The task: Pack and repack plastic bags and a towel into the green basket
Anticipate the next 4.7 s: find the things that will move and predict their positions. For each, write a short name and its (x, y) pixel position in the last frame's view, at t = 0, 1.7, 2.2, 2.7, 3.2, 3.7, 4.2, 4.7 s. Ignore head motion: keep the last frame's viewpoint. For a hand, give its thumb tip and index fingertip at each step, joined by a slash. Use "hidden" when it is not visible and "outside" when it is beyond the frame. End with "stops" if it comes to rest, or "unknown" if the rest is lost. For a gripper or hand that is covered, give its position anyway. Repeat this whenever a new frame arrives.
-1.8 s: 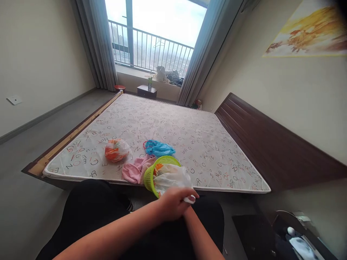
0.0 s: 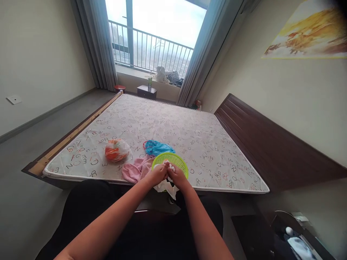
white plastic bag with orange print: (166, 185) (170, 177) (168, 178) (169, 179) (172, 180) (171, 178) (169, 181) (168, 182)
left hand: (169, 162)/(166, 177) (180, 188)/(184, 176) (178, 181)/(177, 186) (180, 183)/(178, 190) (175, 181)/(174, 181) (169, 173)/(169, 174) (171, 177)/(170, 179) (171, 180)/(172, 181)
right hand: (167, 168)/(165, 163) (178, 168)/(177, 176) (175, 176)/(168, 177) (176, 176)/(173, 173) (180, 175)/(180, 176) (169, 185)/(167, 185) (171, 184)/(171, 181) (171, 183)/(172, 180)

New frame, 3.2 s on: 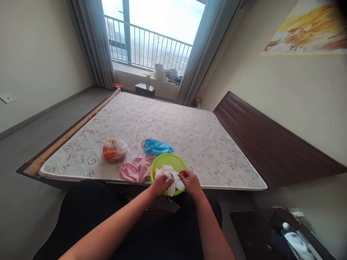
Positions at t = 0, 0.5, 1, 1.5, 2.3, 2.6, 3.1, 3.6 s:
left hand: (174, 180)/(173, 179) (168, 172)/(167, 173) (169, 176)/(169, 178) (170, 179)/(171, 180) (171, 178)/(172, 179) (171, 178)/(172, 180) (170, 180)/(172, 184) (153, 169)/(156, 172)
right hand: (179, 174)/(179, 175) (168, 184)/(166, 184) (170, 183)/(169, 180) (170, 182)/(170, 179) (170, 180)/(169, 176) (172, 179)/(172, 172) (179, 171)/(178, 170) (195, 168)/(197, 169)

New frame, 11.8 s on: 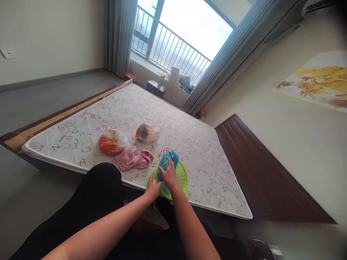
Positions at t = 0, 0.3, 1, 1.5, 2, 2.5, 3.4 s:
blue plastic bag: (169, 165) (168, 170) (173, 175) (169, 176) (171, 177) (176, 176) (169, 177)
right hand: (161, 167)/(166, 159) (171, 165)/(171, 166) (183, 194)/(181, 196) (183, 193)/(182, 189) (173, 180)/(167, 180) (186, 174)/(185, 169) (180, 181)/(180, 178)

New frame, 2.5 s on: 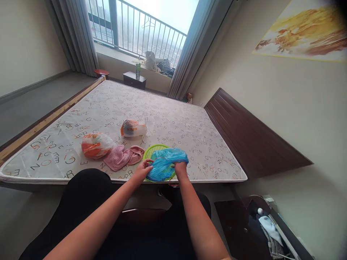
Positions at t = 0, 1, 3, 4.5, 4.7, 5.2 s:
green plastic basket: (159, 162) (159, 162) hidden (146, 170) (147, 170) (143, 170)
blue plastic bag: (165, 163) (160, 166) (157, 168) (152, 171) (154, 171) (148, 171)
left hand: (153, 166)/(153, 162) (146, 161)/(144, 165) (139, 158)/(140, 161) (138, 152)/(141, 154) (139, 153)/(143, 155) (135, 151)/(137, 154)
right hand: (174, 159)/(174, 154) (171, 166)/(172, 164) unknown

